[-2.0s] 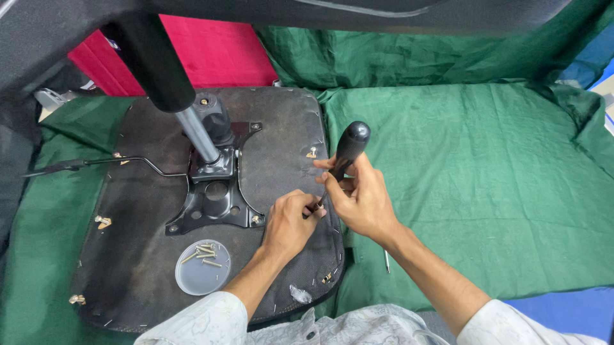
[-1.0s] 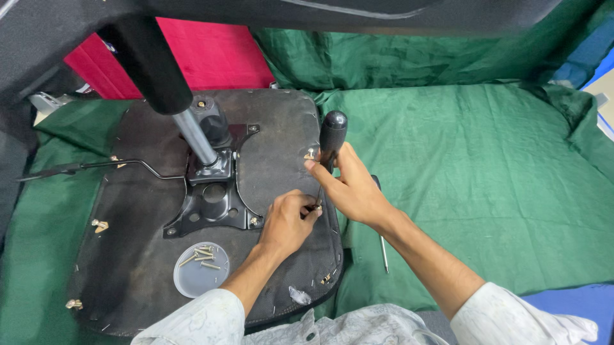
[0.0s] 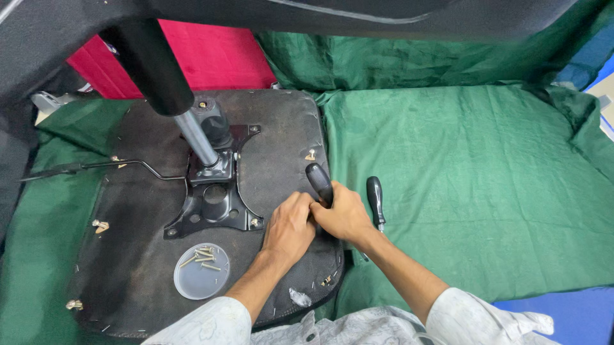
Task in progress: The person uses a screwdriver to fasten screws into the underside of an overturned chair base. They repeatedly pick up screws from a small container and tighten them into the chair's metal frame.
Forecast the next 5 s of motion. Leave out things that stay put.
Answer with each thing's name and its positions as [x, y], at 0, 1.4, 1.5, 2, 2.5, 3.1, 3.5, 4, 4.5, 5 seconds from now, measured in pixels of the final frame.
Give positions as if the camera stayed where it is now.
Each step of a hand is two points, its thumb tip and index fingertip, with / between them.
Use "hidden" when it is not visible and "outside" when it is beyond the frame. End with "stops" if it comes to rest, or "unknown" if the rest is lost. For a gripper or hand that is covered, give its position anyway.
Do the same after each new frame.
black-handled screwdriver: [327, 196] [329, 197] [330, 197] [342, 178] [354, 166] [337, 158] [329, 167] [337, 171] [351, 165] [323, 196]
left hand: [309, 213]/[310, 206] [317, 213]/[311, 208] [316, 212]/[311, 208] [320, 217]/[319, 198] [325, 218]/[321, 200] [320, 208]/[319, 202] [321, 215]/[320, 201] [321, 214]/[314, 208] [318, 213]/[320, 203] [314, 220]/[310, 207]
right hand: [313, 203]/[327, 202] [314, 202]/[327, 203] [314, 201]/[327, 203] [326, 177]/[334, 175] [343, 165]/[345, 155] [325, 168]/[333, 149] [316, 172]/[326, 161] [312, 175]/[325, 162] [337, 171]/[342, 166] [314, 201]/[325, 204]

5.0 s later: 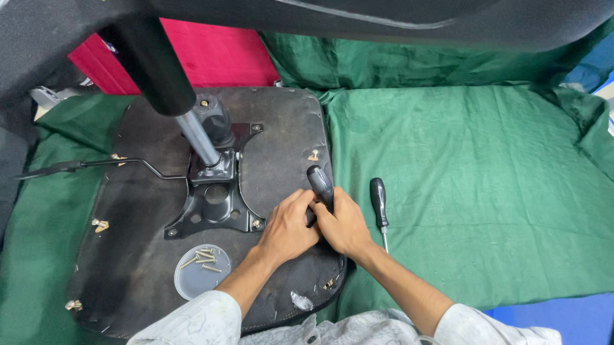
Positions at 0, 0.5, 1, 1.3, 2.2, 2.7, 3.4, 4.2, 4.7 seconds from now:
black-handled screwdriver: [326, 196] [326, 196] [329, 193] [329, 193] [328, 192] [326, 193] [330, 193] [352, 164] [338, 168]
right hand: [317, 202]/[328, 204] [318, 206]/[333, 203] [314, 206]/[335, 204] [312, 204]/[334, 204] [314, 206]/[334, 201] [313, 207]/[332, 202] [321, 195]/[332, 196] [338, 161]/[349, 150] [314, 171]/[345, 165]

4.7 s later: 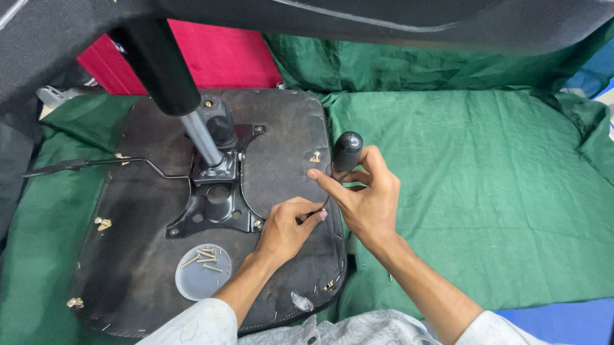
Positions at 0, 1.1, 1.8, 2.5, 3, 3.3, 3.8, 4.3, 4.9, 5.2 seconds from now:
black-handled screwdriver: [340, 171] [327, 196] [326, 197] [326, 196] [324, 195] [325, 196] [329, 197] [350, 190] [368, 161] [364, 162]
right hand: [315, 173]/[346, 168] [312, 208]/[330, 207] [315, 203]/[328, 202] [315, 202]/[331, 202] [315, 201]/[327, 202] [317, 202]/[331, 205] [320, 204]/[333, 204] [336, 190]/[337, 192] [361, 163]/[368, 144] [348, 146]/[352, 161]

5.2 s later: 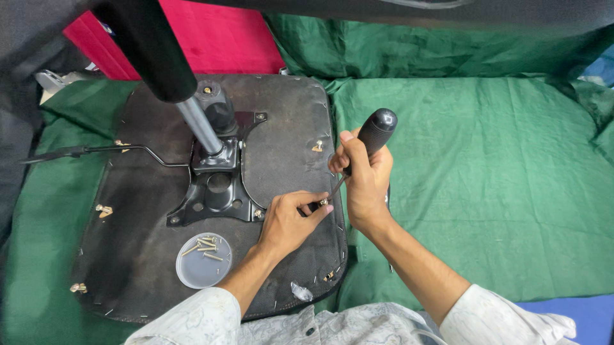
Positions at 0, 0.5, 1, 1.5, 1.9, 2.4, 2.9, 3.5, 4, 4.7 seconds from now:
black-handled screwdriver: [362, 152] [348, 148] [328, 153] [325, 152] [340, 151] [346, 143] [330, 191] stops
left hand: [329, 210]/[324, 194] [327, 203]/[322, 196] [324, 204]/[322, 198] [324, 204]/[323, 198] [325, 203]/[323, 193] [327, 205]/[322, 195] [318, 208]/[321, 197] [316, 206]/[317, 199] [313, 217]/[318, 199] [313, 213]/[320, 193]
right hand: [346, 136]/[350, 151] [324, 141]/[329, 154] [309, 167]/[322, 152] [316, 169]/[321, 147] [325, 164]/[328, 145] [336, 163]/[338, 132] [315, 205]/[326, 205] [314, 198]/[325, 202] [314, 199]/[326, 196] [317, 202]/[332, 195]

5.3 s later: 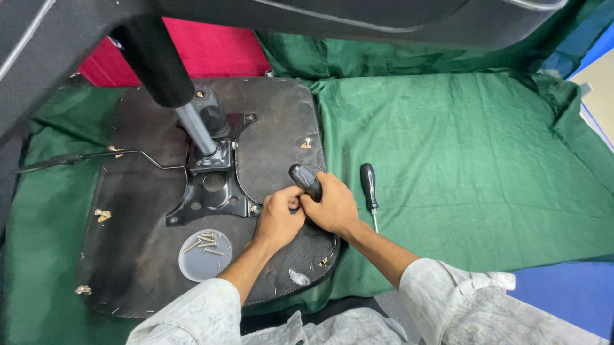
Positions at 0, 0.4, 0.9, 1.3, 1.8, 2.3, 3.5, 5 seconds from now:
black-handled screwdriver: [313, 189] [312, 185] [313, 186] [315, 188] [342, 155] [332, 138] [318, 158] [316, 192]
left hand: [306, 203]/[307, 189] [303, 203]/[308, 191] [303, 205]/[310, 191] [306, 204]/[308, 192] [316, 211]/[314, 192] [314, 203]/[310, 187] [308, 200]/[305, 193] [304, 209]/[303, 197]
right hand: [304, 195]/[316, 187] [304, 193]/[317, 186] [305, 194]/[318, 191] [306, 194]/[319, 190] [330, 157]/[326, 150] [322, 131]/[323, 138] [291, 146]/[302, 166] [301, 197]/[313, 202]

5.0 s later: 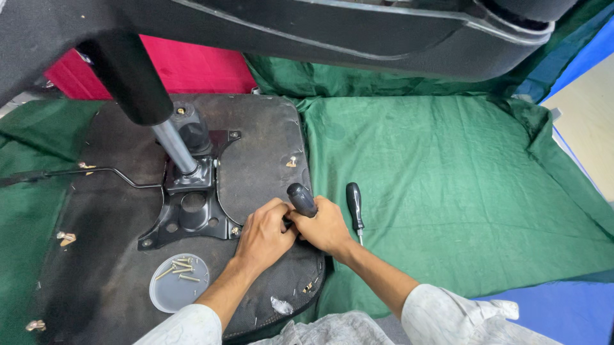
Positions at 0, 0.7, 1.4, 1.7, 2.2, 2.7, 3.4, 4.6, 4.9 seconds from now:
black-handled screwdriver: [306, 207] [305, 207] [306, 210] [305, 208] [308, 204] [303, 181] [287, 184] [299, 169] [312, 162]
right hand: [291, 212]/[303, 217] [293, 211]/[303, 214] [292, 215]/[302, 213] [293, 216]/[299, 214] [295, 208]/[304, 211] [288, 186]/[290, 169] [265, 187]/[278, 189] [284, 181]/[286, 165] [296, 175]/[306, 167]

